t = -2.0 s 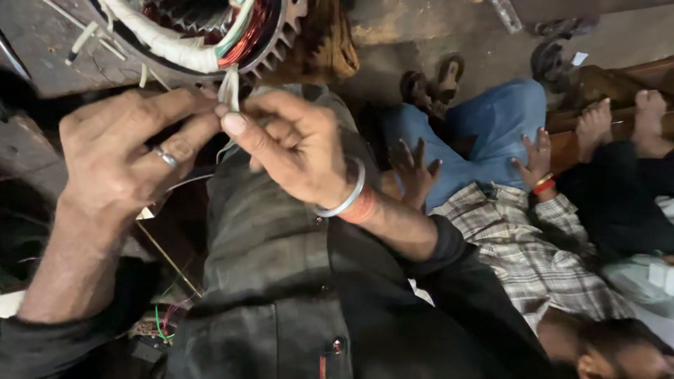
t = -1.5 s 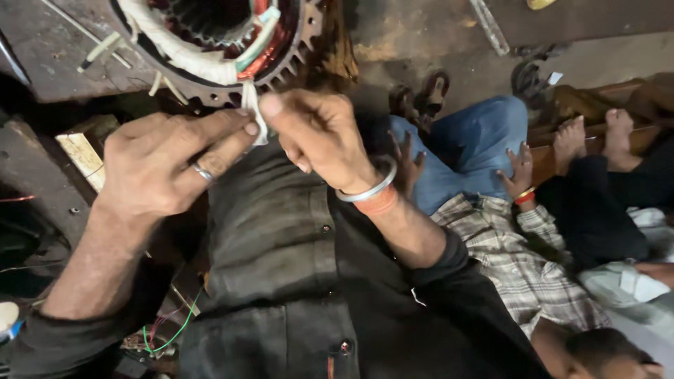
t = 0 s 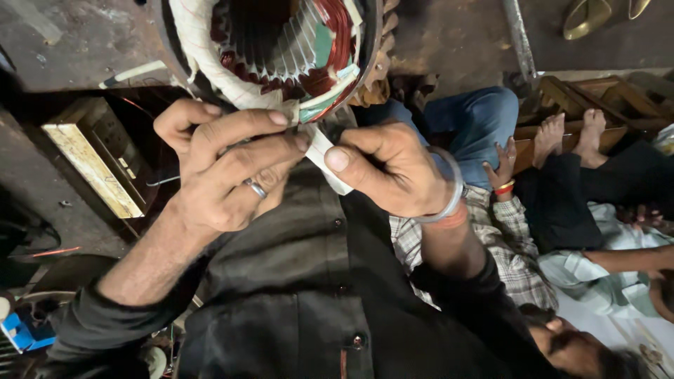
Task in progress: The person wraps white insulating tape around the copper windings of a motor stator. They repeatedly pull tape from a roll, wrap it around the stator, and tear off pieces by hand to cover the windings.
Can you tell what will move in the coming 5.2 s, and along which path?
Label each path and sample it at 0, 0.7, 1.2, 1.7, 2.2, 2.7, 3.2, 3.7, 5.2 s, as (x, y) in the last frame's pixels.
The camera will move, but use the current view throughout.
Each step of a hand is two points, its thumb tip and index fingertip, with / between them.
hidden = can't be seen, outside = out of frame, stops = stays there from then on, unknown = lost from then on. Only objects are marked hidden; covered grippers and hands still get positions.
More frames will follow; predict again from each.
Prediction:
white insulating tape strip: (324, 156) (440, 202) (519, 230) outside outside outside (402, 269) (306, 260) (232, 178)
left hand: (298, 141)/(304, 136) (345, 166)/(343, 158) (339, 263)/(341, 240) outside outside outside (375, 306)/(366, 259) (254, 243)/(276, 229) (435, 317)/(465, 302)
right hand: (329, 163)/(348, 177) (506, 239)/(541, 221) outside outside outside outside (543, 283)/(513, 285) (379, 287)/(358, 293) (485, 108)/(517, 63)

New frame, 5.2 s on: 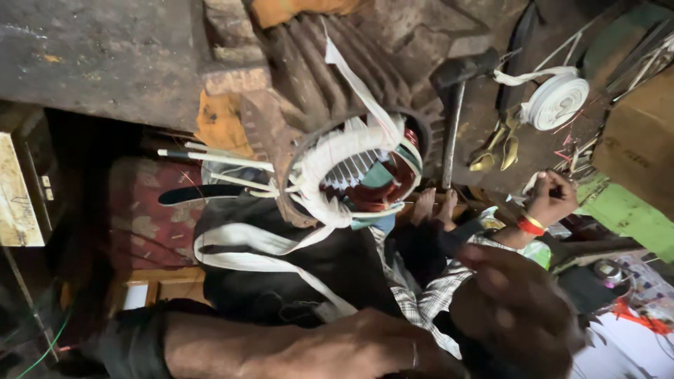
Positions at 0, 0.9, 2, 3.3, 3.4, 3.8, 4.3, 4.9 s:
white insulating tape strip: (247, 258) (270, 248) (294, 228) (324, 271) (328, 279) (448, 375) (351, 254) (322, 195)
thin copper threading wire: hidden hidden (310, 170) (422, 262) (429, 268) hidden hidden hidden
left hand: outside (390, 324)/(388, 301) (350, 211)/(340, 206) (371, 328)/(363, 318) (378, 347)/(376, 319) outside/(445, 365) (325, 340)/(360, 309) (320, 217)/(327, 214)
right hand: (471, 274)/(503, 277) (383, 191)/(370, 184) (349, 160)/(333, 145) (403, 251)/(400, 252) (481, 302)/(491, 305) (491, 207)/(530, 209) (358, 227)/(359, 225) (360, 217)/(359, 221)

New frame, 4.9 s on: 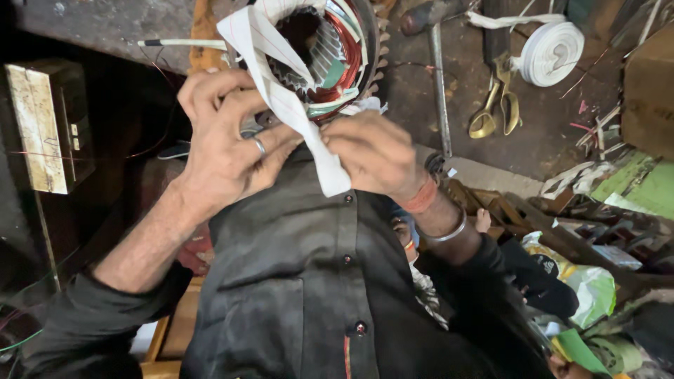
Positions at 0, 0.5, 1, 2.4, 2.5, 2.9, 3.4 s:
white insulating tape strip: (293, 111) (286, 107) (302, 94) (299, 69) (297, 68) (295, 62) (308, 66)
left hand: (296, 142)/(297, 128) (297, 137)/(293, 124) (302, 141)/(304, 128) (272, 99)/(267, 90) (258, 111)/(262, 112) (297, 132)/(308, 101) (309, 129)/(311, 106)
right hand: (337, 144)/(329, 136) (321, 146)/(322, 135) (359, 117)/(355, 109) (336, 94)/(343, 81) (335, 90)/(341, 79) (330, 82)/(339, 72) (339, 127)/(366, 97)

